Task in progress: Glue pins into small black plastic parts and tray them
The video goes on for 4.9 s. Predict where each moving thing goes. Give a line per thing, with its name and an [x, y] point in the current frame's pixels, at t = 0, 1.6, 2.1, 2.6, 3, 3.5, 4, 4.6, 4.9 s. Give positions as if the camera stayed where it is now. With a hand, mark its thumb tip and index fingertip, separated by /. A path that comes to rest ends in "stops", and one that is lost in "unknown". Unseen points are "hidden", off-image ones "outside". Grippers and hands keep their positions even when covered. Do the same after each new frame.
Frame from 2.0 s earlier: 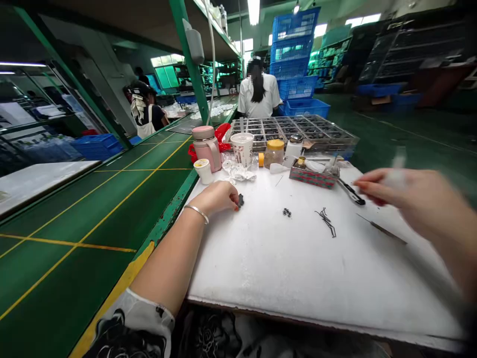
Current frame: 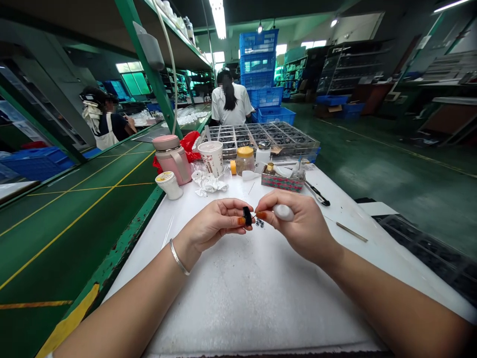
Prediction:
white glue bottle: [283, 212] hidden hidden [289, 183] [288, 189] [282, 195] stops
small black plastic part: [247, 216] hidden hidden [242, 206] [242, 211] [245, 214] stops

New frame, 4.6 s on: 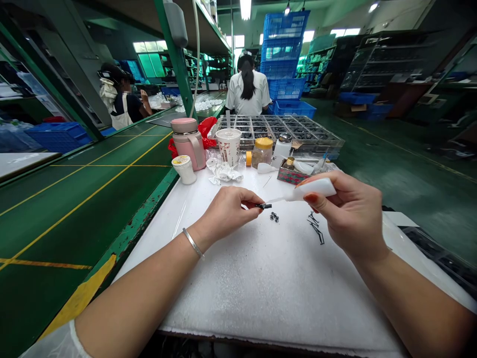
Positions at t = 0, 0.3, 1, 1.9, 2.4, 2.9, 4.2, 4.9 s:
white glue bottle: [315, 190] [315, 189] [315, 190] [316, 188] [292, 203] [297, 199] [315, 187] [309, 197]
small black plastic part: [265, 206] [264, 206] hidden [266, 198] [275, 212] [275, 208] [292, 194] [285, 205]
right hand: [300, 192]/[302, 188] [301, 192]/[303, 189] [302, 193]/[302, 189] [291, 198]/[300, 185] [277, 200]/[271, 211] [275, 211]/[277, 204] [293, 186]/[298, 200] [286, 200]/[288, 211]

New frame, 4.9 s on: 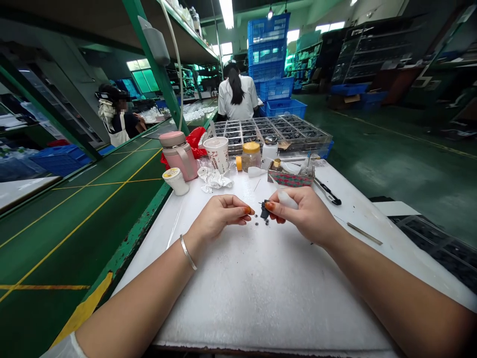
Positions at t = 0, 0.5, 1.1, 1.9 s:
white glue bottle: [287, 200] [285, 206] [283, 215] [280, 216]
small black plastic part: [265, 210] [262, 217] [258, 226] [257, 227]
right hand: [264, 205]/[270, 215] [260, 212]/[268, 222] [259, 223]/[265, 232] [262, 224]/[268, 235]

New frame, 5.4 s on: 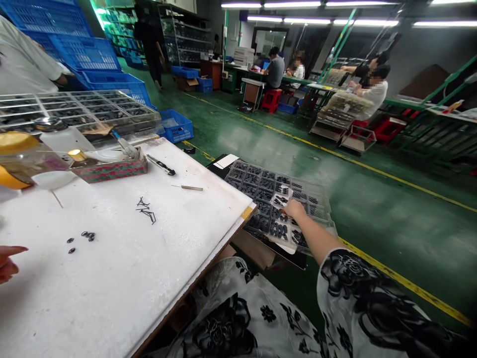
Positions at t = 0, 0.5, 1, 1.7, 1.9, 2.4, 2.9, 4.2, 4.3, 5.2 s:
white glue bottle: hidden hidden [202, 150] [139, 198] [137, 188] [59, 182] [34, 200] [5, 226] [3, 227] [25, 226]

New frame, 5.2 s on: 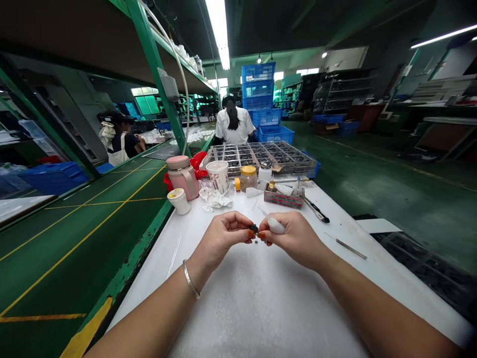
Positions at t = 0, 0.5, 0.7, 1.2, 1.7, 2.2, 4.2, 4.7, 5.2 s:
white glue bottle: [275, 226] [273, 225] [275, 224] [284, 208] [289, 213] [287, 214] [279, 218] [351, 254] [294, 208]
small black plastic part: [253, 229] [251, 229] [251, 230] [241, 222] [242, 224] [243, 224] [261, 223] [324, 252] [277, 212]
left hand: [255, 234]/[252, 227] [255, 235]/[253, 229] [254, 235]/[252, 230] [244, 225]/[238, 202] [241, 228]/[241, 204] [241, 228]/[242, 205] [254, 221]/[243, 205] [225, 231]/[232, 232] [214, 232]/[216, 229]
right hand: [260, 233]/[262, 238] [256, 233]/[260, 238] [259, 230]/[261, 232] [280, 210]/[273, 201] [275, 214]/[280, 213] [274, 216]/[277, 213] [265, 216]/[270, 220] [333, 248]/[332, 252] [277, 209]/[285, 218]

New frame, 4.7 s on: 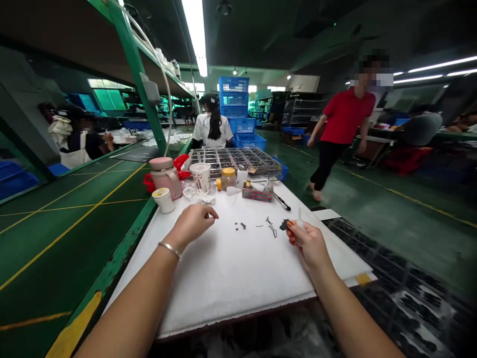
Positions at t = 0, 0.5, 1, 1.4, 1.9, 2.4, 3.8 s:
white glue bottle: [300, 224] [265, 196] [261, 199] [260, 201] [254, 211] [255, 213] [255, 219]
small black plastic part: [285, 226] [253, 200] [250, 202] [248, 207] [240, 220] stops
left hand: [212, 220]/[217, 221] [200, 225]/[202, 223] [234, 226]/[238, 229] [235, 222]/[236, 225] [237, 215]/[237, 216] [236, 216]/[235, 215] [237, 213]/[237, 221]
right hand: [289, 221]/[290, 226] [253, 197]/[259, 205] [251, 198]/[257, 204] [248, 203]/[253, 210] [241, 217]/[245, 223] [241, 218]/[245, 223] [242, 221]/[244, 226]

